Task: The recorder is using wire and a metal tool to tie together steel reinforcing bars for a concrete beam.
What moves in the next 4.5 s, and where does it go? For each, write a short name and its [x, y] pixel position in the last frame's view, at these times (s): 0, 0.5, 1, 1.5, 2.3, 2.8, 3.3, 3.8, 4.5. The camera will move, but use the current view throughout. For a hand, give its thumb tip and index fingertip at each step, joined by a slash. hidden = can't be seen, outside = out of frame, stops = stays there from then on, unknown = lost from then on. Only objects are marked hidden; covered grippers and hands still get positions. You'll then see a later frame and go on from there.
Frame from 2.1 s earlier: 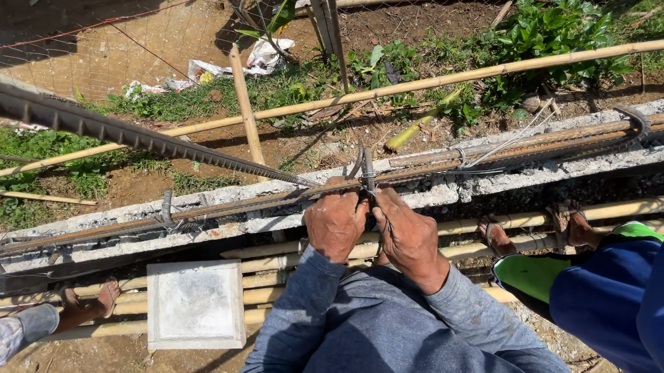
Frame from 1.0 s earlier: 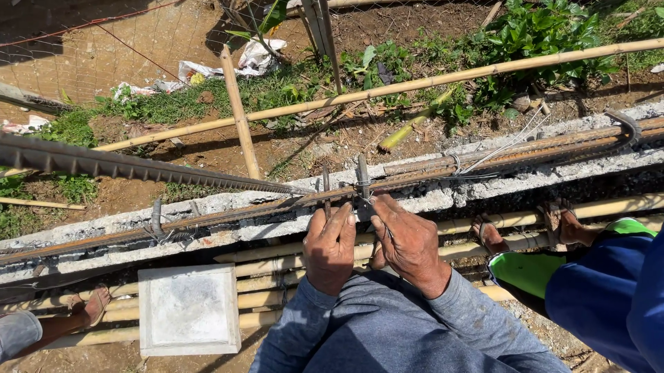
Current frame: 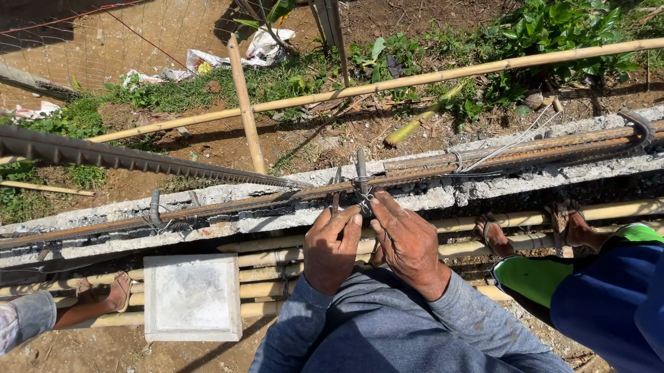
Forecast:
hooked metal tying tool: [336, 195] [293, 206] [349, 239] [361, 229] [362, 239] [354, 274] [363, 277] [389, 265] [392, 254]
thin tie wire: [365, 198] [345, 194] [345, 194] [349, 188] [340, 186] [346, 192] [340, 193] [342, 193] [330, 192]
left hand: [358, 217]/[356, 208] [302, 242]/[304, 221] [343, 231]/[365, 239] [373, 210]/[397, 213] [371, 213]/[380, 222] [374, 218]/[384, 229] [375, 220]/[385, 230] [370, 221]/[380, 230] [353, 216]/[362, 228]
right hand: [370, 223]/[373, 201] [364, 220]/[367, 200] [377, 218]/[383, 205] [371, 222]/[379, 213] [340, 276]/[350, 268] [377, 339]/[408, 352] [384, 332]/[412, 351] [408, 327]/[433, 342] [394, 315]/[386, 317]

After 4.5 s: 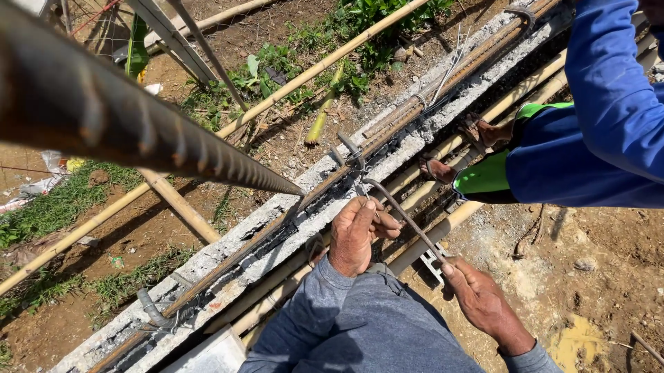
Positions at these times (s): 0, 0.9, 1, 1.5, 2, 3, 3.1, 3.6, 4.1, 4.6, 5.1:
hooked metal tying tool: [409, 221] [412, 226] [417, 240] [416, 262] [395, 255] [398, 249] [399, 242] [403, 238] [408, 221] [407, 215] [459, 185]
thin tie wire: [359, 182] [359, 186] [356, 185] [351, 184] [348, 189] [358, 188] [359, 183] [358, 189] [356, 187] [364, 187] [342, 194]
left hand: [369, 203]/[381, 209] [369, 207]/[382, 217] [370, 207]/[383, 217] [365, 205]/[391, 207] [366, 207]/[385, 211] [388, 203]/[383, 184] [386, 203]/[383, 186] [379, 208]/[374, 195] [381, 202]/[376, 206] [381, 207]/[379, 212] [365, 208]/[371, 213]
right hand: [446, 268]/[435, 276] [436, 284]/[430, 258] [442, 293]/[428, 274] [454, 317]/[428, 310] [437, 298]/[449, 298] [415, 298]/[403, 290] [419, 292]/[412, 283] [434, 278]/[441, 288] [451, 259]/[451, 272] [451, 245]/[446, 269] [485, 227]/[478, 250]

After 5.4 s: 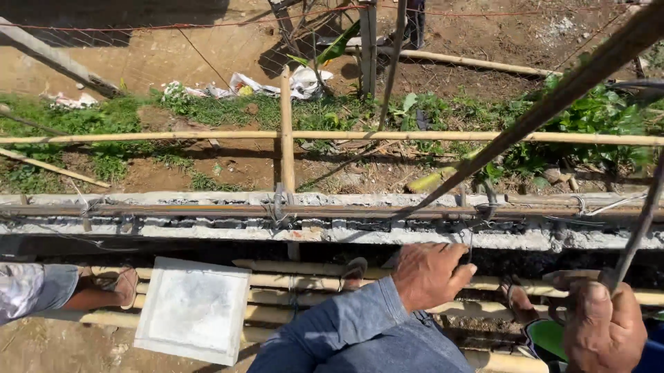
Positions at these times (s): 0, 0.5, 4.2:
hooked metal tying tool: [641, 228] hidden [553, 97]
left hand: [471, 272]/[455, 260] [480, 252]/[455, 221] [44, 273]/[22, 272]
right hand: [595, 288]/[577, 286] [538, 209]/[533, 200] [533, 190]/[539, 200]

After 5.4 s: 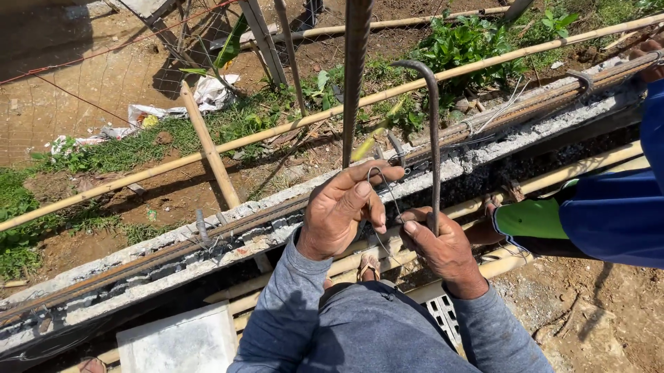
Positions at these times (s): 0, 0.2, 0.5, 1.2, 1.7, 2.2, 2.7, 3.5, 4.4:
hooked metal tying tool: [435, 145] [424, 158] [424, 184] [391, 191] [386, 206] [395, 192] [426, 150] [478, 160] [639, 151]
thin tie wire: [388, 192] [387, 213] [418, 255] [392, 238] [387, 267] [376, 238] [396, 213] [426, 220] [478, 210]
left hand: [354, 180]/[377, 163] [368, 203]/[384, 188] [383, 235]/[390, 231] [382, 215]/[382, 205] [362, 233]/[375, 225] [355, 205]/[349, 200] [409, 223]/[418, 184] [409, 208]/[418, 195] [477, 185]/[470, 195]
right hand: [409, 225]/[403, 221] [414, 241]/[406, 241] [451, 262]/[442, 267] [390, 261]/[396, 257] [397, 274]/[395, 280] [399, 270]/[398, 279] [424, 243]/[416, 252] [448, 240]/[444, 235] [542, 195]/[533, 186]

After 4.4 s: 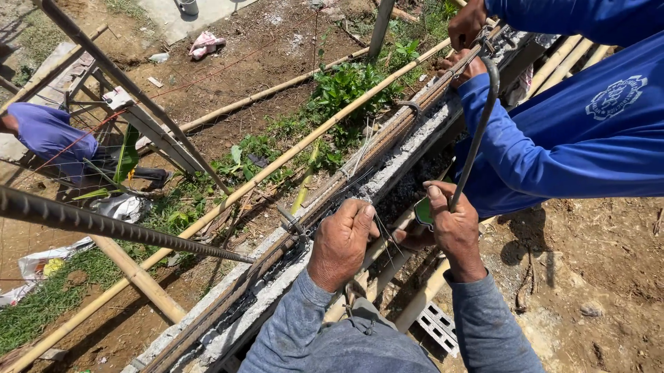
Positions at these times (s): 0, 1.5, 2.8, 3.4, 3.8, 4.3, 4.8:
hooked metal tying tool: [478, 135] [350, 122] [351, 121] [348, 122] [389, 118] [358, 152] [409, 109]
thin tie wire: [382, 228] [373, 166] hidden [387, 184] [378, 168] [368, 183] [398, 153]
left hand: [370, 208]/[372, 216] [373, 141]/[366, 140] [373, 145]/[364, 156] [383, 146]/[378, 145] [379, 143]/[375, 136] [375, 143]/[370, 136] [369, 147]/[368, 142]
right hand: [431, 192]/[423, 186] [373, 165]/[381, 150] [376, 177]/[377, 146] [370, 177]/[373, 147] [407, 119]/[405, 116] [424, 96]/[427, 88] [406, 171]/[405, 171]

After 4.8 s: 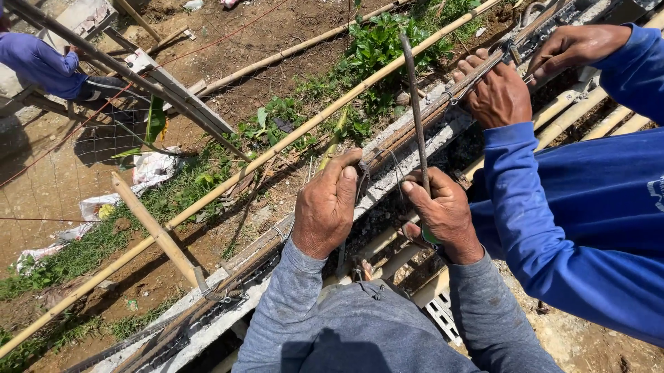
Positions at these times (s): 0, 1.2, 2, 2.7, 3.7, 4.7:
hooked metal tying tool: [417, 114] [407, 85] [309, 105] [427, 117] [390, 114] [386, 126]
thin tie wire: [394, 169] [358, 138] [349, 151] [338, 144] [345, 146] [348, 152]
left hand: [353, 168]/[357, 156] [346, 166]/[344, 156] [341, 166]/[309, 132] [338, 168]/[325, 137] [339, 168]/[333, 145] [348, 175]/[337, 141]
right hand: [404, 186]/[404, 185] [394, 157]/[397, 142] [364, 148]/[374, 142] [388, 176]/[376, 172] [368, 176]/[365, 174] [370, 180]/[373, 180]

